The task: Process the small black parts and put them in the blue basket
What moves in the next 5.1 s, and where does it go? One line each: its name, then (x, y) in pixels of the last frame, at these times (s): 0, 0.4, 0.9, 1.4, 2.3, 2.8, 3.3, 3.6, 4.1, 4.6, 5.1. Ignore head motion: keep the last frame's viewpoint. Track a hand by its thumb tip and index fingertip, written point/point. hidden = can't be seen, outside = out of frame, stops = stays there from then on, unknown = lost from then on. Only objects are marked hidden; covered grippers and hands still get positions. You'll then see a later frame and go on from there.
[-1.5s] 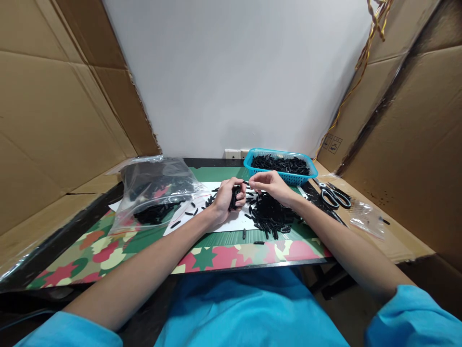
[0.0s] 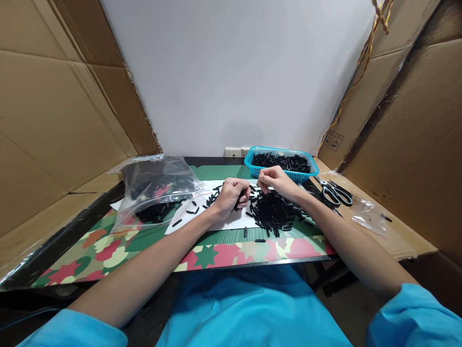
handful of small black parts: (239, 200) (236, 195) (235, 195) (234, 195) (238, 199) (236, 196) stops
small black oblong part: (258, 182) (248, 182) (247, 180) (249, 174) hidden hidden hidden hidden hidden hidden hidden
small black oblong part: hidden hidden hidden hidden (241, 187) (247, 179) stops
left hand: (254, 182)/(247, 196) (247, 178)/(244, 189) (244, 177)/(243, 190) (244, 179)/(242, 189) (246, 180)/(242, 190) (247, 179)/(244, 188) (246, 179)/(241, 186) stops
right hand: (256, 179)/(265, 188) (251, 185)/(252, 185) (251, 179)/(253, 183) (252, 174)/(253, 177) (242, 187)/(244, 189) (249, 175)/(253, 181) (248, 176)/(250, 180) (248, 173)/(251, 180) (247, 177)/(249, 181) (244, 180)/(245, 188) (246, 173)/(248, 183)

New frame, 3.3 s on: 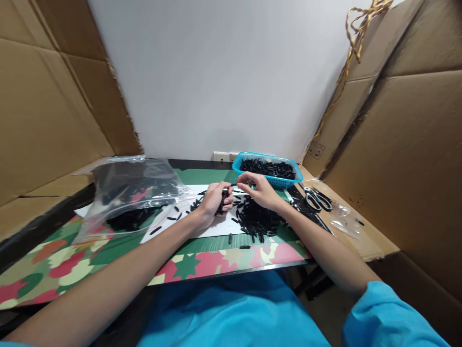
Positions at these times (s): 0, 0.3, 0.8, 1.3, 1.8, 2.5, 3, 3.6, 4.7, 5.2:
small black oblong part: hidden hidden hidden hidden hidden hidden (233, 194) (236, 187) stops
right hand: (236, 183)/(238, 187) (236, 180)/(239, 187) (235, 184)/(237, 188) (232, 187)/(233, 194) (235, 180)/(236, 190) (251, 169)/(249, 165) (232, 192)/(236, 196) (237, 186)/(240, 188) stops

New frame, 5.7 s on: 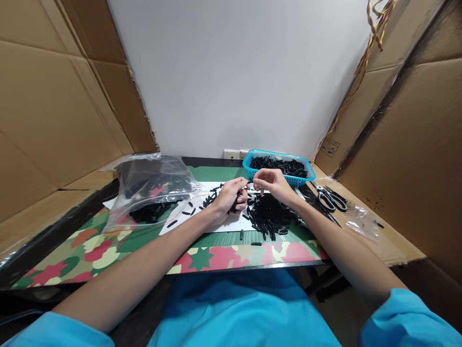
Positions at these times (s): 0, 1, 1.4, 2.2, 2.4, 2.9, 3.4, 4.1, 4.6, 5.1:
right hand: (252, 180)/(255, 183) (243, 195)/(244, 198) (242, 198)/(242, 198) (246, 185)/(250, 188) (249, 179)/(253, 183) (249, 179)/(252, 182) (249, 183)/(250, 181) (246, 182)/(252, 192) (247, 183)/(255, 193) (248, 188)/(251, 197)

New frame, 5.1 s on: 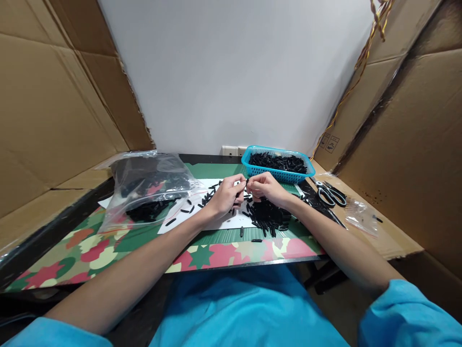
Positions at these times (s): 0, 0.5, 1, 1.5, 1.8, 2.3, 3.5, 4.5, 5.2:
handful of small black parts: (235, 200) (232, 197) (227, 193) (231, 198) (230, 196) (231, 197) (234, 199) (233, 198) (233, 202)
small black oblong part: hidden hidden hidden (237, 186) (243, 177) (246, 179) (246, 179) stops
left hand: (253, 183)/(245, 189) (246, 175)/(237, 183) (240, 173)/(232, 180) (244, 176)/(238, 188) (244, 174)/(233, 189) (247, 176)/(235, 190) (247, 179)/(242, 189) (248, 180)/(241, 186) (243, 177)/(244, 187)
right hand: (247, 185)/(251, 194) (243, 204)/(251, 208) (237, 220)/(242, 217) (238, 186)/(239, 189) (246, 179)/(242, 172) (246, 181)/(248, 182) stops

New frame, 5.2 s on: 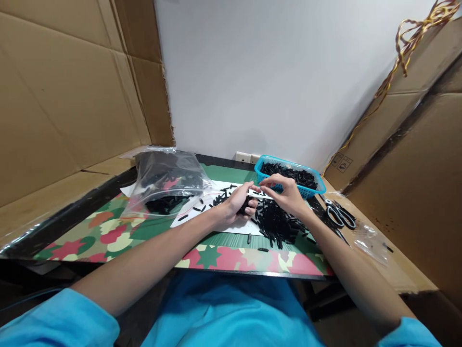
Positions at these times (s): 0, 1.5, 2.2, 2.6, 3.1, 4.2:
left hand: (257, 183)/(257, 192) (265, 186)/(260, 193) (266, 185)/(259, 193) (267, 183)/(258, 192) (265, 184)/(258, 192) (262, 182)/(253, 192)
right hand: (261, 187)/(259, 187) (261, 186)/(262, 192) (262, 183)/(265, 191) (268, 180)/(265, 180) (270, 178)/(265, 184) (264, 191)/(263, 188)

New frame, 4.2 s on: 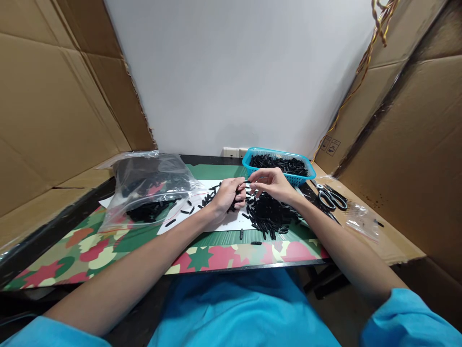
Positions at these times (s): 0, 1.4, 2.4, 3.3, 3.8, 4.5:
small black oblong part: (247, 180) (261, 163) hidden hidden hidden hidden
right hand: (250, 186)/(250, 183) (258, 161)/(259, 165) (243, 196)/(242, 200) (253, 180)/(253, 184) (252, 183)/(250, 187) (253, 184)/(251, 187)

